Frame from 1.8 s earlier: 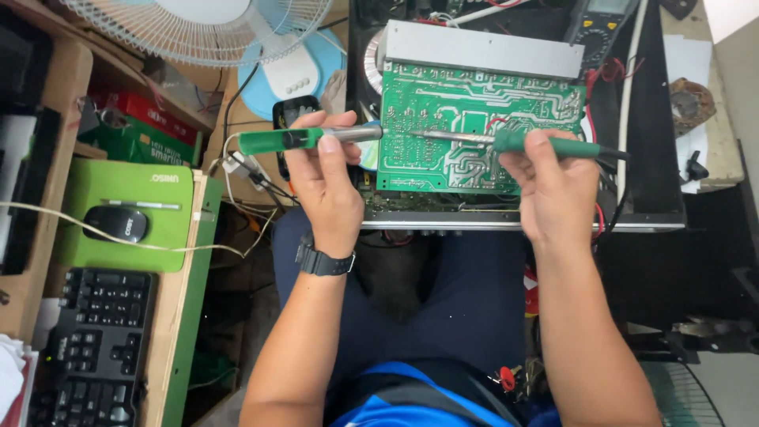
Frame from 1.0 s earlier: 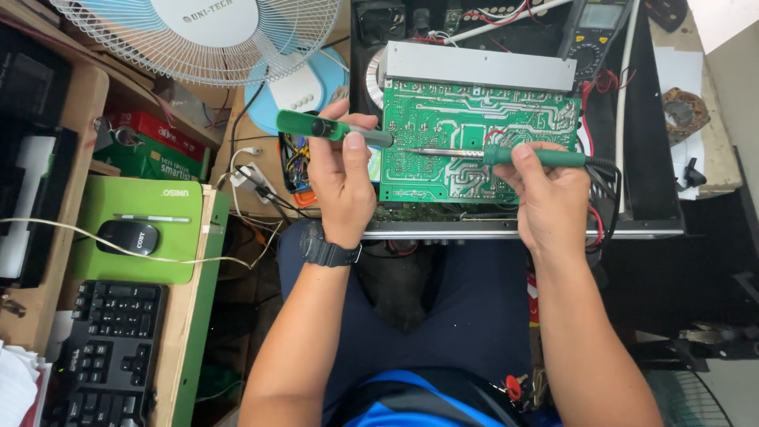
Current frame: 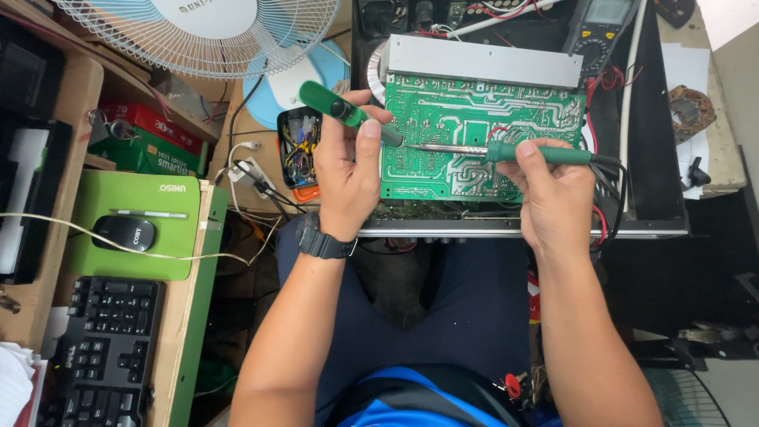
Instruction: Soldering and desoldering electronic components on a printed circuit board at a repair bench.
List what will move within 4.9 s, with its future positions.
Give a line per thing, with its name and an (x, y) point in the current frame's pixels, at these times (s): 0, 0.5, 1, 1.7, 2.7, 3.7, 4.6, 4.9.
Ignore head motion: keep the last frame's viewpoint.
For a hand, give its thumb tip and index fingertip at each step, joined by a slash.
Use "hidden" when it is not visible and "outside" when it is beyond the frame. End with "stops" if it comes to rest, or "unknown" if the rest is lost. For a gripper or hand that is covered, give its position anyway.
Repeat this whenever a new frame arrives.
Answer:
green-handled soldering iron: (509, 152) (509, 152) (509, 152) (509, 151) (524, 155) stops
green and silver desoldering pump: (353, 116) (355, 115) (356, 116) (381, 131) (290, 140) (334, 200) (353, 207) (334, 205)
left hand: (371, 123)/(369, 96) (372, 122)/(370, 94) (372, 123)/(372, 95) (400, 141)/(395, 122) (288, 136)/(304, 119) (295, 145)/(336, 221) (333, 174)/(373, 206) (328, 190)/(358, 188)
right hand: (523, 143)/(526, 143) (525, 143)/(527, 144) (524, 143)/(526, 143) (524, 142)/(528, 142) (548, 140)/(543, 147) (545, 137)/(543, 144) stops

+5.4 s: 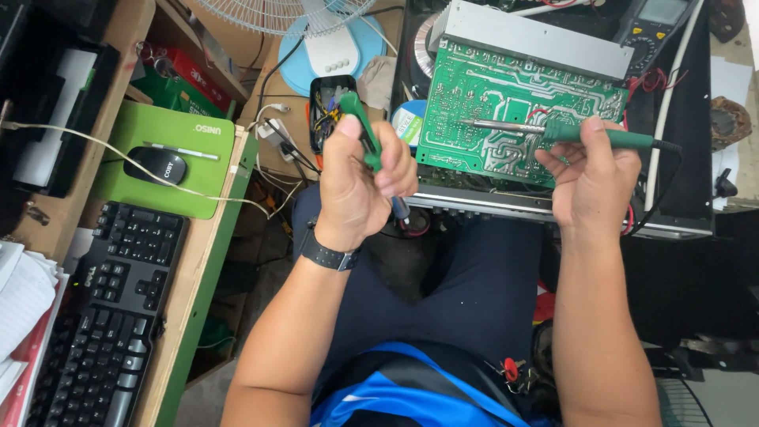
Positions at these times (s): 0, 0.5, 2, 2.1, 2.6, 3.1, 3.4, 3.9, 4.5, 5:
green-handled soldering iron: (567, 133) (566, 133) outside outside outside outside outside stops
green and silver desoldering pump: (375, 157) (403, 155) (462, 175) (472, 175) (504, 170) (522, 170) (579, 154) (682, 159) (664, 74) (648, 101)
left hand: (355, 118)/(387, 170) (406, 136)/(428, 139) (466, 169)/(487, 165) (477, 164)/(498, 162) (514, 160)/(529, 164) (530, 167)/(557, 135) (591, 179)/(604, 149) (601, 213)/(654, 218) (549, 194)/(569, 193) (545, 196)/(566, 193)
right hand: (590, 119)/(588, 128) (590, 119)/(586, 127) outside outside outside outside (678, 187)/(671, 169) (679, 164)/(704, 131) (644, 106)/(645, 98) (648, 187)/(636, 182)

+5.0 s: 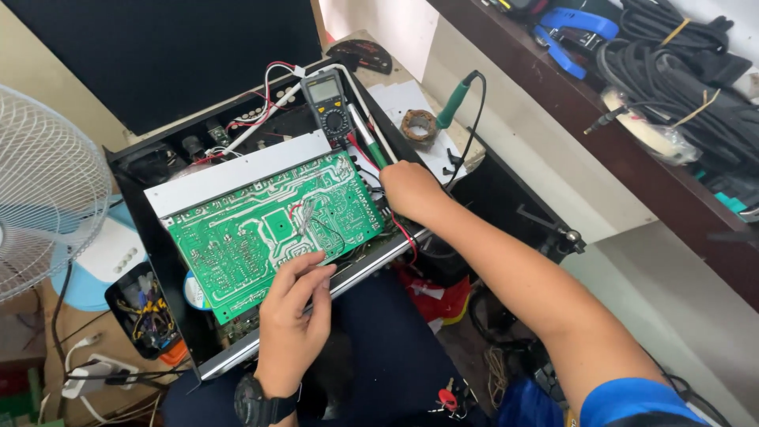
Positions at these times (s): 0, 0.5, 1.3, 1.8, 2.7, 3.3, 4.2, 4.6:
left hand: (323, 280)/(334, 268) (327, 272)/(338, 260) (187, 294)/(166, 270) (208, 280)/(215, 265) (206, 270)/(218, 269) (205, 269)/(217, 266) (211, 268)/(221, 263) (209, 269)/(223, 263)
right hand: (413, 193)/(401, 197) (397, 189)/(393, 187) (240, 271)/(222, 270) (241, 262)/(221, 260) (244, 264)/(222, 260) (242, 268)/(220, 266) (239, 270)/(233, 264) (236, 272)/(227, 267)

